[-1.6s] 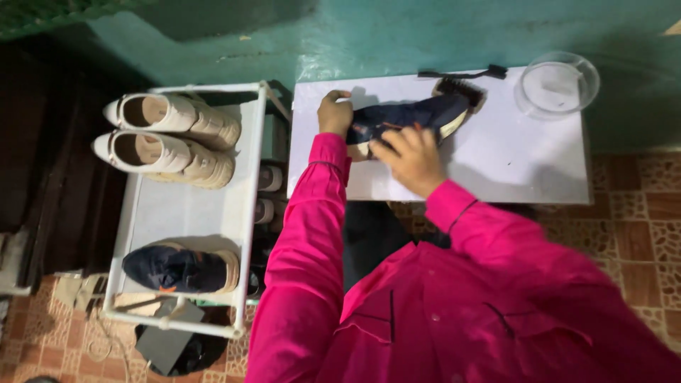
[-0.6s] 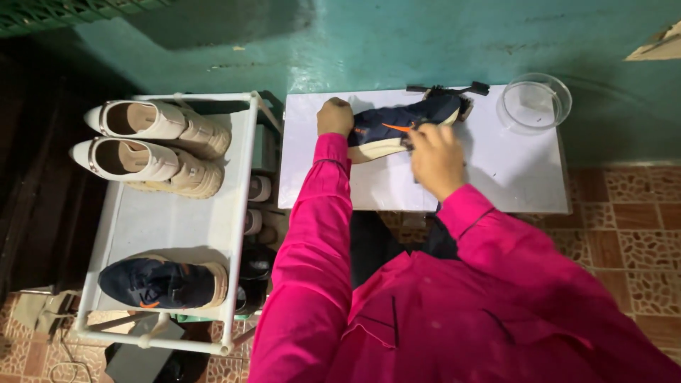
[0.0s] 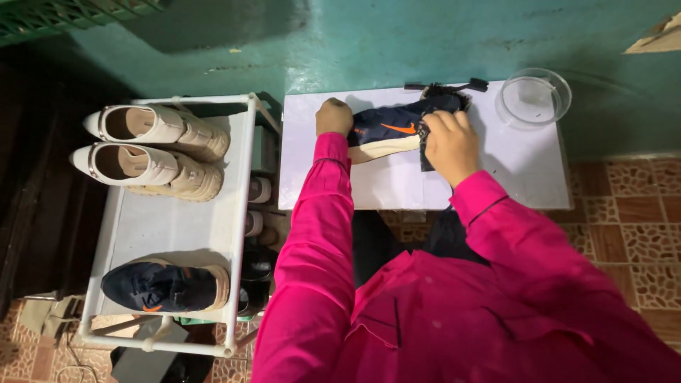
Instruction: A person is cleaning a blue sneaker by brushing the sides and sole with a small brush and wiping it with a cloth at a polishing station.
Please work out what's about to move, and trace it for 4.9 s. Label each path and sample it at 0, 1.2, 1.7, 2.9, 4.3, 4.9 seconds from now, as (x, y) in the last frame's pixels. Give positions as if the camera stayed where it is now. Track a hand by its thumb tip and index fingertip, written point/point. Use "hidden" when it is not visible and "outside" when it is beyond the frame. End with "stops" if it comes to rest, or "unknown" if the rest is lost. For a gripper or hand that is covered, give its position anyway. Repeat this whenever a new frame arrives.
navy sneaker with orange swoosh: (400, 128) (401, 129) (401, 126) (398, 128) (407, 170) (411, 171)
dark patterned cloth: (432, 138) (372, 161) (371, 161) (449, 140) (418, 161) (365, 184)
left hand: (341, 107)/(343, 106) (340, 106)/(342, 106) (340, 104)/(342, 106) (340, 105)/(343, 104) (379, 207)/(386, 203) (370, 206)/(343, 197)
right hand: (433, 129)/(421, 121) (379, 171)/(371, 171) (382, 165)/(367, 160) (467, 134)/(451, 115) (392, 173)/(382, 161) (352, 195)/(358, 160)

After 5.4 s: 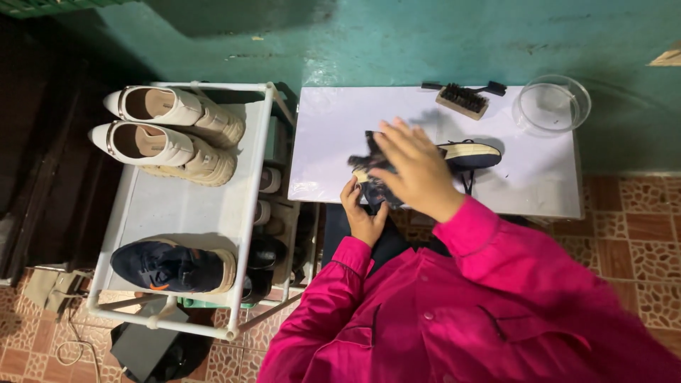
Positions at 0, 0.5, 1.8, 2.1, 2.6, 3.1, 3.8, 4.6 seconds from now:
dark patterned cloth: (379, 160) (386, 165) (378, 169) (400, 157) (402, 163) (431, 141) (452, 144) (505, 131)
right hand: (370, 173)/(376, 136) (350, 184)/(350, 156) (349, 158)/(364, 161) (388, 127)/(391, 139) (384, 146)/(396, 145) (442, 111)/(438, 134) (476, 112)/(469, 128) (534, 101)/(519, 110)

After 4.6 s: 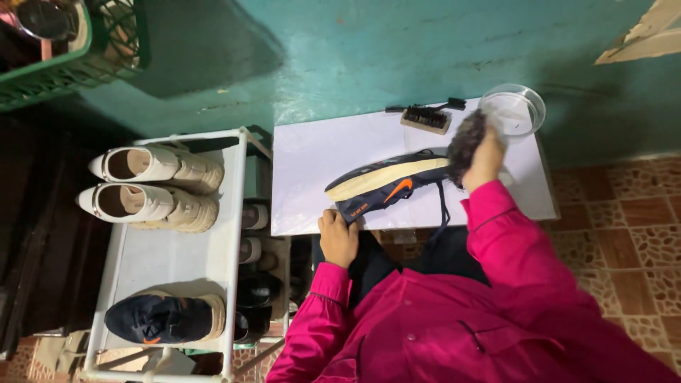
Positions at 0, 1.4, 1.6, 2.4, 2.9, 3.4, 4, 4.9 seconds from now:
dark patterned cloth: (465, 146) (336, 202) (333, 199) (345, 190) (349, 189) (388, 161) (362, 156) (393, 151)
left hand: (354, 224)/(348, 221) (346, 219)/(347, 219) (354, 223)/(346, 216) (357, 221)/(347, 217) (364, 221)/(349, 214) (367, 214)/(355, 209) (356, 208)/(354, 197) (368, 214)/(359, 194)
right hand: (485, 115)/(475, 123) (321, 193)/(331, 182) (321, 185)/(332, 181) (324, 184)/(331, 165) (329, 178)/(347, 181) (399, 141)/(394, 158) (355, 139)/(354, 146) (391, 147)/(392, 131)

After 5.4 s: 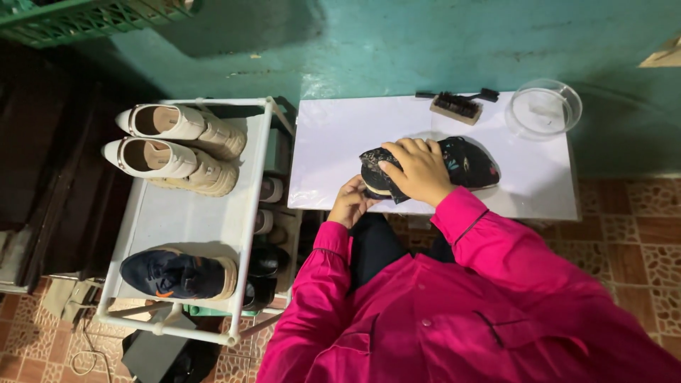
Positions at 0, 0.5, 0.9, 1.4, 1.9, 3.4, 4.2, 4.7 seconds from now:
navy sneaker with orange swoosh: (434, 167) (428, 168) (426, 169) (427, 170) (422, 175) stops
dark patterned cloth: (392, 170) (496, 134) (442, 160) (528, 132) (446, 178) (474, 155) (485, 153) (471, 160)
left hand: (368, 202)/(373, 175) (387, 203)/(380, 172) (403, 199)/(378, 168) (399, 201)/(376, 167) (390, 194)/(368, 168) (385, 190)/(372, 177) (387, 188)/(375, 175) (383, 185)/(373, 176)
right hand: (382, 165)/(382, 146) (505, 110)/(492, 114) (405, 171)/(405, 151) (536, 134)/(522, 132) (437, 143)/(438, 133) (494, 117)/(486, 116) (495, 124)/(486, 122) (479, 137)/(467, 139)

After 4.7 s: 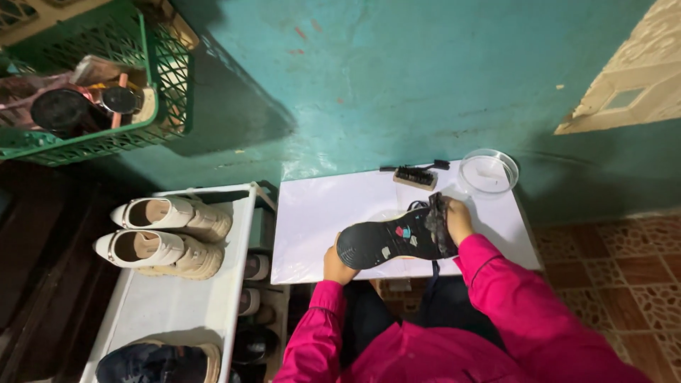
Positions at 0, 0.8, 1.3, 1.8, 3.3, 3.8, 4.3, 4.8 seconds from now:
dark patterned cloth: (438, 223) (414, 228) (442, 218) (431, 230) (437, 228) (411, 227) (412, 216) (380, 236)
right hand: (441, 203)/(432, 205) (408, 209)/(411, 206) (462, 195)/(457, 192) (443, 210)/(437, 198) (443, 195)/(438, 197) (399, 201)/(405, 209) (420, 184)/(417, 194) (356, 214)/(371, 222)

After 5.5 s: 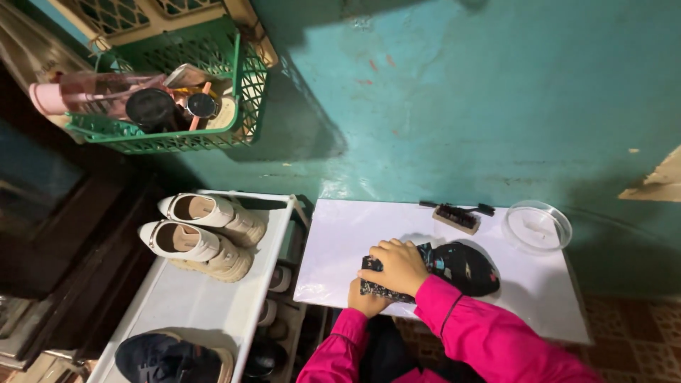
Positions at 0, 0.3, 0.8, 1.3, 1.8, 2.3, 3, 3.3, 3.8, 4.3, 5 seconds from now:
navy sneaker with orange swoosh: (434, 269) (435, 268) (430, 270) (431, 273) (435, 264) (429, 269) (428, 270) (430, 272) (420, 276) (406, 268) (412, 259)
dark patterned cloth: (387, 278) (389, 275) (386, 269) (388, 273) (391, 261) (460, 258) (472, 262) (482, 264) (496, 258) (460, 253) (450, 242)
left hand: (395, 289)/(386, 265) (392, 288)/(386, 272) (398, 289)/(380, 273) (388, 285)/(377, 268) (398, 288)/(385, 278) (401, 288)/(381, 274) (400, 289)/(378, 274) (396, 290)/(379, 276) (399, 293)/(386, 286) (370, 271)/(352, 293) (392, 236)/(378, 219)
right hand: (361, 273)/(374, 262) (363, 260)/(373, 263) (353, 264)/(358, 263) (355, 264)/(365, 269) (382, 229)/(394, 246) (427, 244)/(430, 232) (470, 241)/(468, 239) (486, 243)/(482, 245) (511, 233)/(508, 230) (461, 232)/(463, 229) (453, 222)/(453, 220)

